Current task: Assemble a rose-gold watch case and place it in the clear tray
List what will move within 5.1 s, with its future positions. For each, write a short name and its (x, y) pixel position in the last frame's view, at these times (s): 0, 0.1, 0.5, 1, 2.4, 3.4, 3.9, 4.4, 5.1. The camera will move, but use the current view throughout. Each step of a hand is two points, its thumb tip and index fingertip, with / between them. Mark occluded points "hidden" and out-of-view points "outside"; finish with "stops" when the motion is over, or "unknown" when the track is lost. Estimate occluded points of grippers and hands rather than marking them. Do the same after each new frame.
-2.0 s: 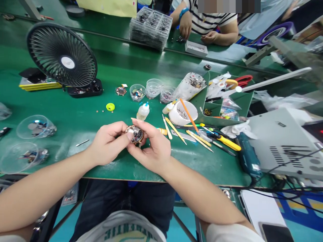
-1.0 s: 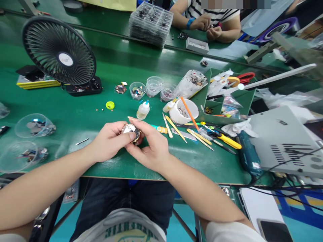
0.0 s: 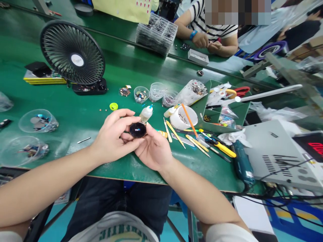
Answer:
right hand: (144, 120)/(130, 124) (144, 121)/(129, 124) (145, 124)/(133, 132) (145, 124)/(133, 130) (143, 124)/(131, 127) (143, 124)/(129, 127) (143, 123)/(132, 130) (142, 123)/(134, 130) (141, 123)/(132, 127)

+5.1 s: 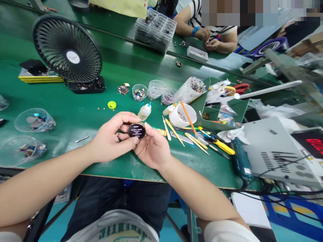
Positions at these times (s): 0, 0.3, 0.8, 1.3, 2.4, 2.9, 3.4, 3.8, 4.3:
left hand: (134, 135)/(138, 123) (130, 126)/(135, 124) (134, 138)/(137, 124) (134, 139)/(138, 124) (132, 124)/(135, 124) (132, 122)/(136, 124) (132, 124)/(136, 125) (131, 134)/(129, 112) (40, 149)/outside
right hand: (139, 121)/(130, 126) (139, 122)/(130, 125) (139, 123)/(131, 127) (139, 122)/(131, 127) (138, 123)/(129, 126) (139, 125)/(131, 127) (139, 124)/(131, 127) (141, 122)/(130, 119) (136, 123)/(124, 123)

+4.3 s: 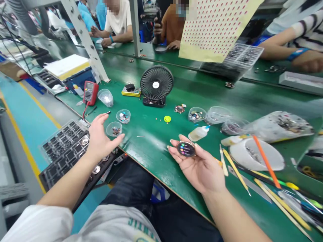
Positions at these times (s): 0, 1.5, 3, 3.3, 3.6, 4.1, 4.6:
rose-gold smartwatch case: (186, 149) (181, 153) (170, 164) (171, 163) (171, 161) (180, 153) (188, 145)
clear plastic cup of small parts: (115, 130) (124, 106) (113, 70) (117, 77) (119, 82) (117, 84) (117, 84)
clear plastic cup of gray discs: (123, 116) (124, 110) (113, 74) (117, 80) (120, 85) stops
left hand: (122, 135)/(110, 116) (128, 112)/(121, 95) (119, 79)/(112, 65) unknown
right hand: (192, 142)/(180, 138) (189, 147)/(174, 141) (174, 161)/(159, 154) (174, 159)/(160, 153) (173, 157)/(160, 152) (188, 138)/(181, 134) (191, 136)/(188, 133)

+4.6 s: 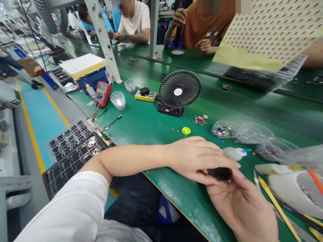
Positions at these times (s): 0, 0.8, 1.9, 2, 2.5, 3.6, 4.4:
rose-gold smartwatch case: (220, 173) (223, 178) (223, 180) (223, 181) (223, 181) (224, 176) (226, 178)
left hand: (219, 177)/(234, 168) (222, 186)/(236, 170) (220, 186)/(236, 172) (220, 186)/(236, 173) (221, 187)/(234, 172) (222, 185)/(238, 166) (221, 185)/(241, 165)
right hand: (229, 164)/(223, 159) (227, 174)/(217, 162) (227, 175)/(213, 160) (228, 176)/(214, 161) (228, 176)/(213, 161) (232, 176)/(215, 168) (245, 188)/(215, 169)

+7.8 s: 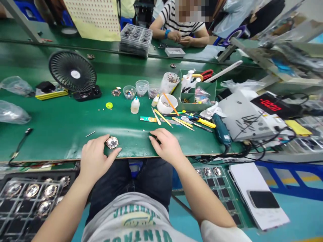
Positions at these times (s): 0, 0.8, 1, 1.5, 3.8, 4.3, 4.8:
teal electric screwdriver: (222, 130) (222, 130) (222, 130) (222, 130) (225, 133) (248, 129) (189, 164)
left hand: (118, 147)/(110, 137) (119, 146)/(110, 136) (118, 146)/(110, 136) (118, 145)/(110, 137) (117, 150)/(109, 138) (118, 150)/(109, 142) (158, 174)/(161, 163)
right hand: (150, 137)/(147, 133) (130, 129)/(129, 131) (146, 108)/(145, 109) (144, 75)/(141, 74) (218, 115)/(224, 112) (236, 139)/(251, 131) (166, 184)/(164, 157)

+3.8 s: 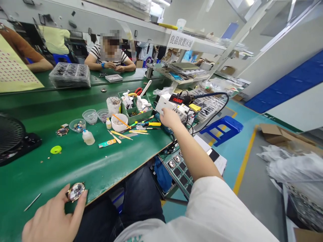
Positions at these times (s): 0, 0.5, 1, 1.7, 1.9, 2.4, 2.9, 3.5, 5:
rose-gold smartwatch case: (76, 192) (75, 186) (75, 186) (84, 180) (83, 179) (83, 179) (82, 179) (83, 179) (87, 183)
teal electric screwdriver: (166, 125) (172, 119) (137, 167) (36, 151) (64, 153) (71, 150) (73, 151) (72, 151) (92, 131)
left hand: (80, 193)/(67, 185) (79, 193)/(65, 190) (127, 190)/(126, 178) (88, 182)/(77, 168) (87, 180)/(75, 168) (86, 180)/(75, 168) (83, 180)/(75, 168) (85, 180)/(77, 168) (89, 187)/(84, 182)
right hand: (156, 115)/(159, 111) (170, 127)/(175, 119) (126, 197)/(116, 174) (86, 127)/(71, 131) (69, 157)/(76, 151) (65, 165)/(73, 156) (60, 172)/(67, 159) (61, 170)/(70, 158) (61, 163)/(71, 152)

